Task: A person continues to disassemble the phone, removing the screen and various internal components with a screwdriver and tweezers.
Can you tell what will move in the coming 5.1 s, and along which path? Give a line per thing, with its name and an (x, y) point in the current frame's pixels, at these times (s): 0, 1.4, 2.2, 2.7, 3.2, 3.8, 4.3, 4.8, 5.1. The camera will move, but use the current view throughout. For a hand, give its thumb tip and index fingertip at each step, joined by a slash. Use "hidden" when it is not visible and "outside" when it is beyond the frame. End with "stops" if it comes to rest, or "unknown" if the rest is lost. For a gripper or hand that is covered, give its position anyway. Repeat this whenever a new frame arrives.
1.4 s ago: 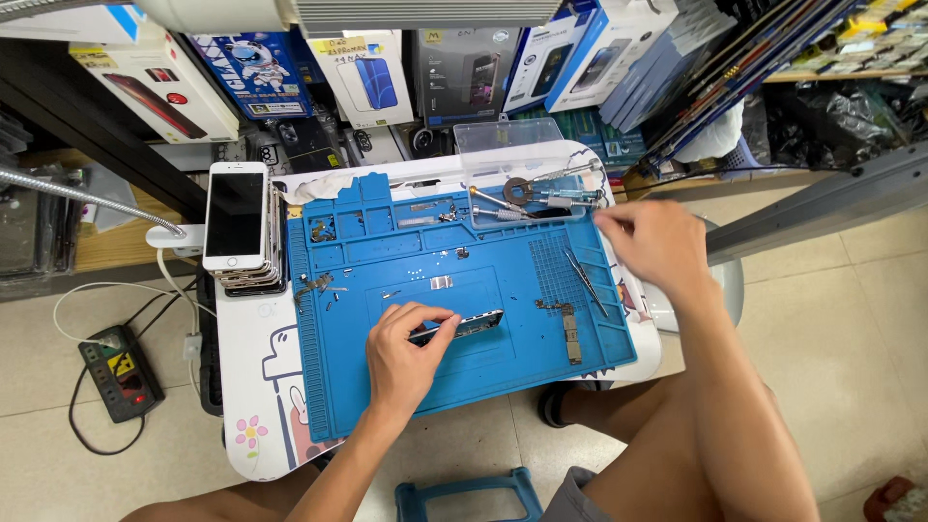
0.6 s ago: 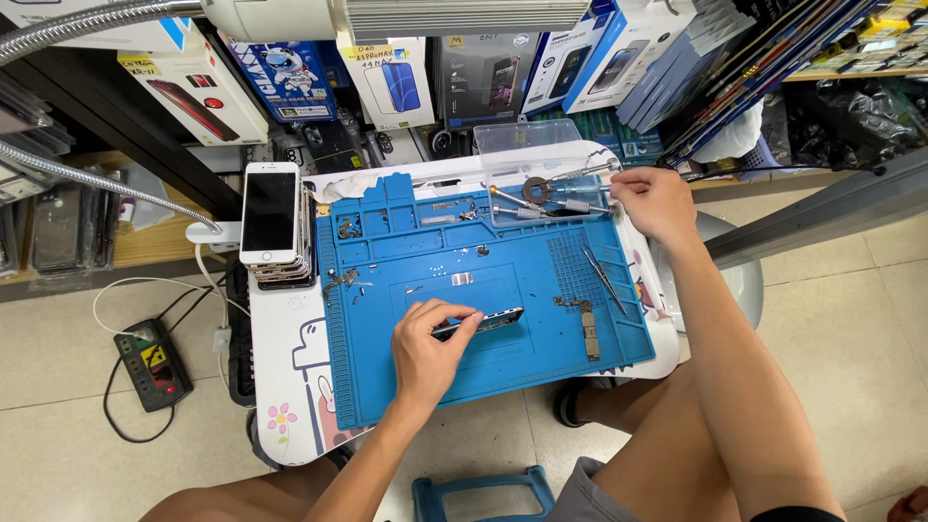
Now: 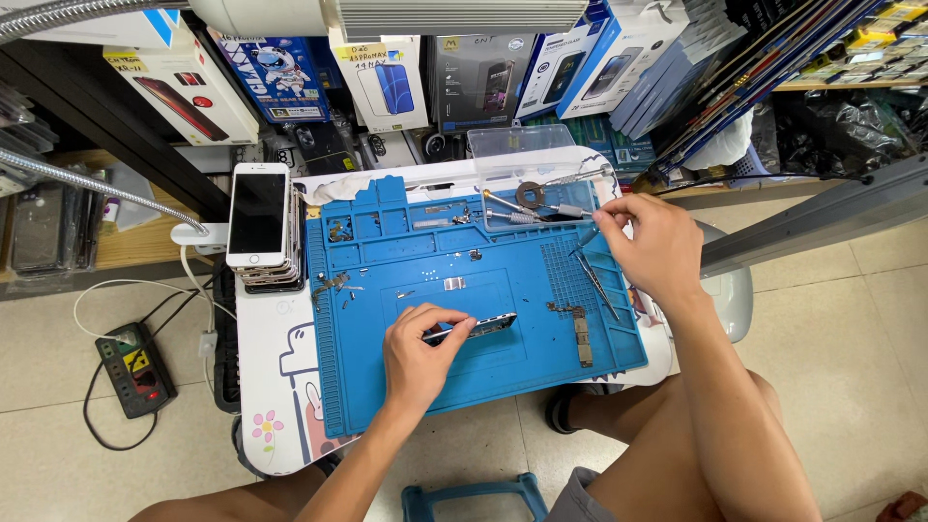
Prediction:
blue precision screwdriver: (592, 235) (511, 301) (508, 306) (505, 306) (514, 295) (521, 295) (492, 319) (478, 323) (473, 323)
left hand: (469, 319)/(468, 319) (466, 326)/(465, 323) (467, 325)/(466, 322) (463, 323)/(460, 320) (470, 329)/(459, 314) (442, 350)/(453, 325) (444, 344)/(450, 329) (441, 340)/(447, 328) (440, 338)/(447, 325)
right hand: (601, 217)/(603, 215) (495, 299)/(500, 301) (486, 305)/(494, 308) (486, 303)/(494, 308) (497, 292)/(504, 296) (496, 295)/(504, 306) (477, 314)/(486, 317) (459, 325)/(465, 327) (457, 326)/(463, 324)

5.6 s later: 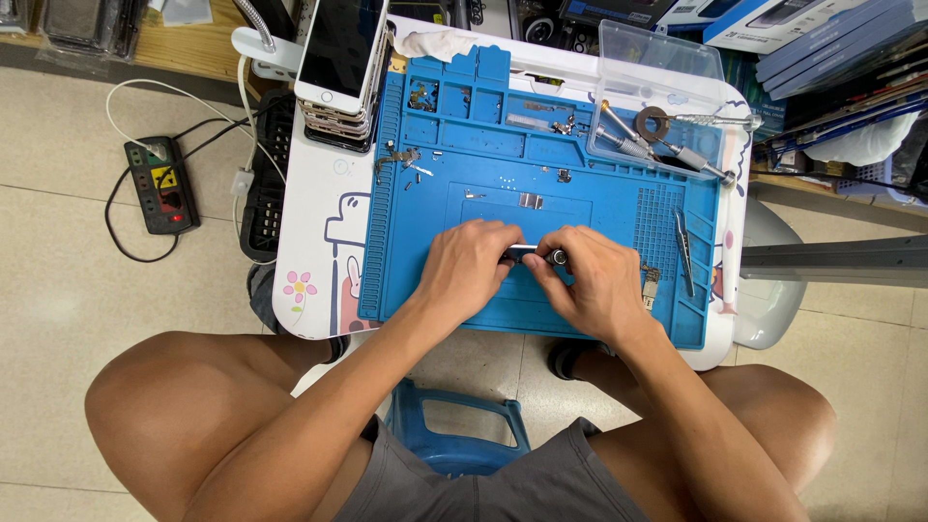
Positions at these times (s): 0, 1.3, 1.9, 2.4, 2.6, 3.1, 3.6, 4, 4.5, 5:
left hand: (503, 258)/(516, 249) (501, 258)/(512, 251) (502, 256)/(514, 235) (503, 259)/(518, 228) (504, 260)/(519, 229) (507, 259)/(513, 241) stops
right hand: (536, 254)/(542, 257) (533, 246)/(531, 240) (528, 223)/(526, 221) (528, 235)/(526, 230) (528, 233)/(529, 228) (530, 230)/(528, 225) (529, 234)/(529, 230) (528, 232)/(525, 225) (531, 227)/(523, 218) (529, 224)/(518, 207)

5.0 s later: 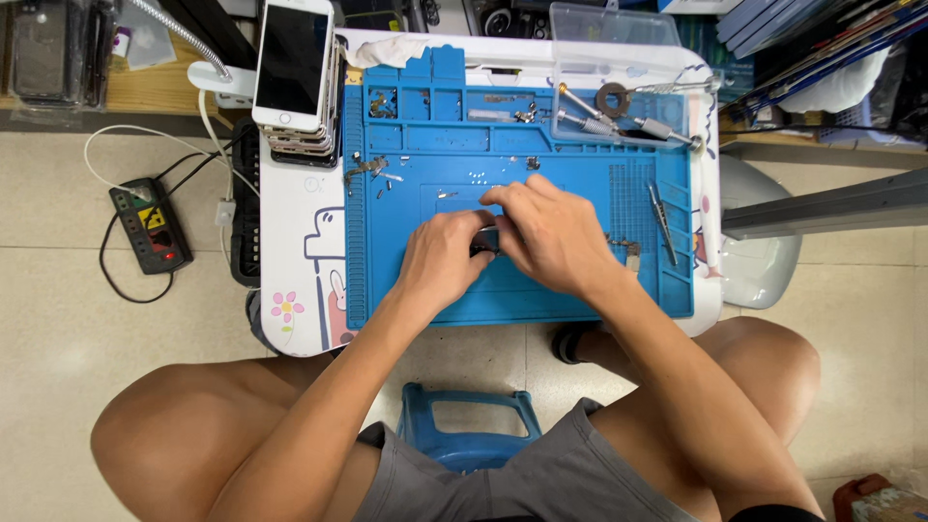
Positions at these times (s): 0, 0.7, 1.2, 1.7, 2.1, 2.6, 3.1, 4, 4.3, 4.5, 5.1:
opened phone housing: (489, 241) (493, 240) (493, 240) (492, 243) (491, 244) (493, 243) (491, 244) (515, 249) stops
blue precision screwdriver: hidden hidden hidden hidden hidden hidden hidden (635, 187) (623, 180) (619, 179) (591, 150)
left hand: (487, 248)/(486, 233) (484, 251)/(483, 243) (480, 252)/(479, 247) (473, 242)/(472, 250) (472, 245)/(469, 255) (476, 248)/(486, 240) (474, 247)/(489, 239) (478, 256)/(492, 250) (476, 254)/(491, 251) (480, 251)/(493, 250) (474, 253)/(484, 257)
right hand: (499, 214)/(486, 200) (504, 213)/(491, 204) (501, 221)/(490, 211) (492, 226)/(491, 218) (497, 224)/(493, 217) (496, 223)/(496, 223) (501, 234)/(503, 231) (620, 169)/(630, 176) (602, 168)/(602, 171) (590, 168)/(593, 179) (571, 137)/(575, 136)

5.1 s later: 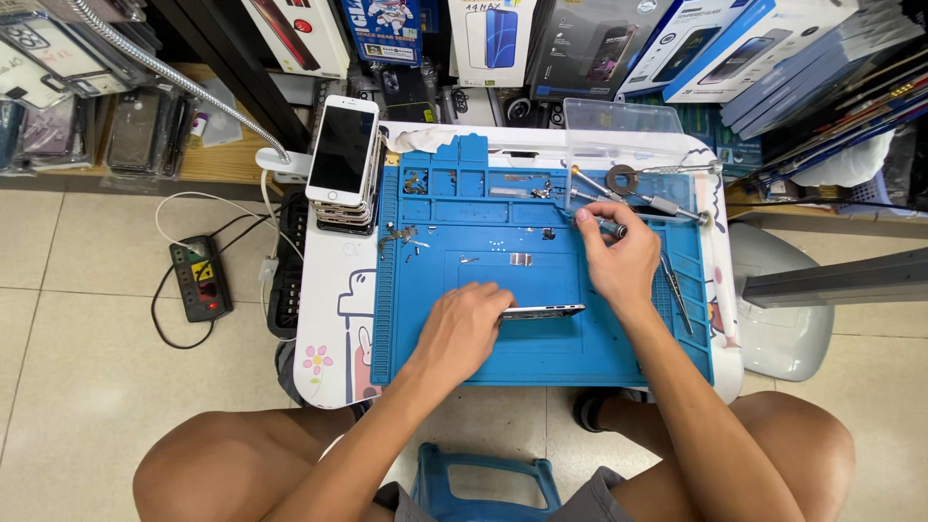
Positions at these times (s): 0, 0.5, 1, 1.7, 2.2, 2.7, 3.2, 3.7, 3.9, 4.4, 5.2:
blue precision screwdriver: (600, 223) (590, 223) (589, 222) (590, 262) stops
left hand: (491, 315)/(500, 319) (503, 325)/(509, 315) (524, 327)/(514, 309) (518, 293)/(531, 281) (533, 284)/(529, 263) (535, 279)/(534, 271) (534, 280)/(534, 273) (535, 281)/(535, 273) (535, 282)/(534, 273) (534, 282)/(532, 272) (485, 313)/(496, 305)
right hand: (582, 212)/(585, 211) (573, 212)/(576, 209) (570, 213)/(573, 208) (578, 253)/(574, 262) (574, 251)/(571, 258) (572, 251)/(569, 258) (578, 251)/(573, 259) (576, 251)/(571, 258) (575, 251)/(571, 258) (576, 251)/(572, 259) (593, 257)/(574, 260)

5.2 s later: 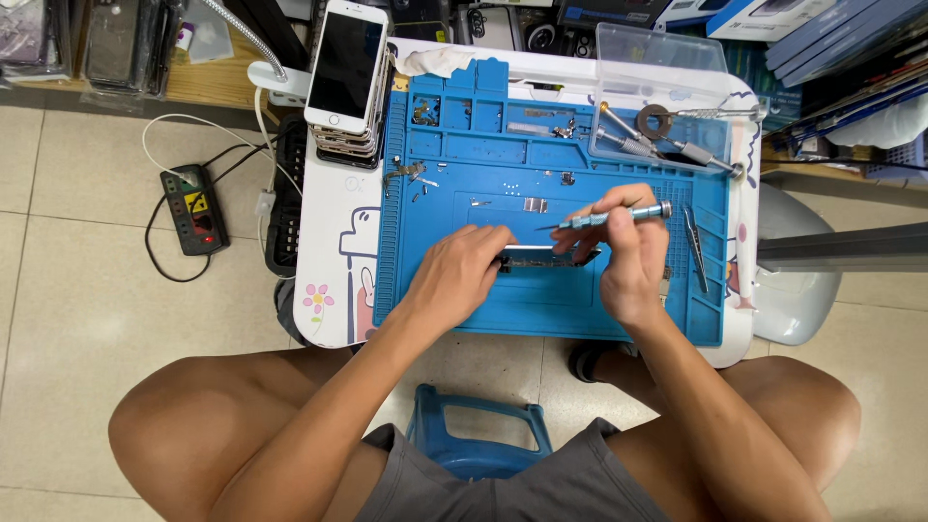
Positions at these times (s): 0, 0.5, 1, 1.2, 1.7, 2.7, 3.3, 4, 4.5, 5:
opened phone housing: (542, 257) (530, 256) (516, 256) (514, 258) (513, 257) stops
blue precision screwdriver: (608, 218) (561, 247) (540, 244) (538, 247) (536, 247) hidden hidden hidden hidden hidden
left hand: (493, 262)/(505, 254) (486, 259)/(497, 256) (485, 253)/(502, 249) (486, 255)/(503, 248) (486, 258)/(502, 250) (496, 255)/(493, 257) (491, 259)/(501, 247) stops
right hand: (619, 208)/(597, 211) (543, 234)/(547, 248) (520, 235)/(530, 251) (518, 240)/(528, 252) (516, 240)/(523, 252) (505, 234)/(499, 233) (512, 237)/(506, 234) (513, 230)/(506, 227) stops

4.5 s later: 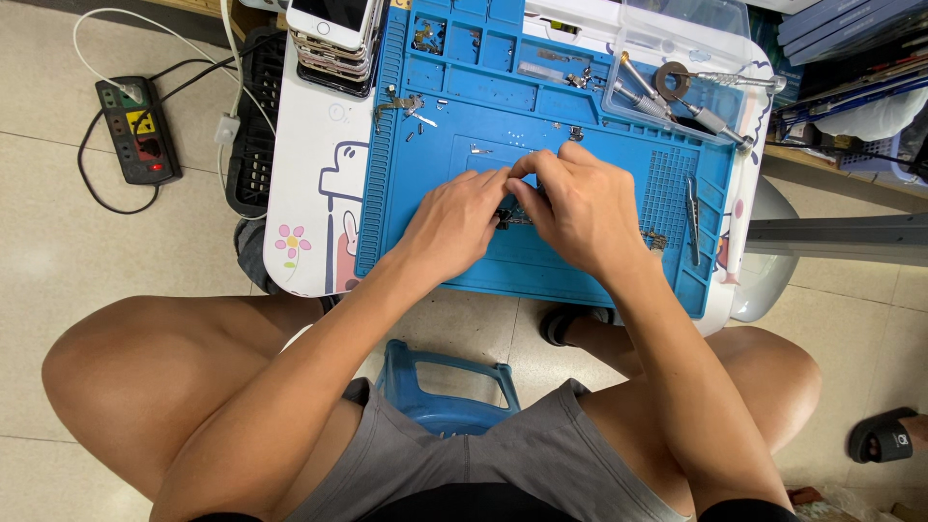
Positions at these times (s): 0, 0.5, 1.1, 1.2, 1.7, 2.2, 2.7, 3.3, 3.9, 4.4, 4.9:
opened phone housing: (515, 209) (513, 207) (516, 210) (515, 210) (514, 210) (515, 212) (547, 210) (547, 203) (541, 200) (543, 204) (607, 179)
blue precision screwdriver: hidden hidden hidden hidden hidden hidden (674, 223) (753, 169) (752, 98) (733, 109) (747, 96)
left hand: (492, 211)/(508, 187) (489, 209)/(508, 191) (489, 211)/(506, 192) (487, 212)/(508, 192) (488, 212)/(506, 194) (492, 214)/(499, 204) (492, 218)/(507, 197) (526, 225)/(514, 197) (520, 222)/(512, 195) (516, 218)/(509, 203) (601, 219)/(582, 208)
right hand: (520, 179)/(523, 176) (527, 173)/(521, 169) (522, 178)/(518, 163) (524, 174)/(519, 162) (522, 175)/(515, 163) (519, 185)/(514, 168) (693, 206)/(708, 211) (778, 186)/(786, 179) (770, 112)/(772, 94) (769, 124)/(756, 103) (715, 125)/(691, 137)

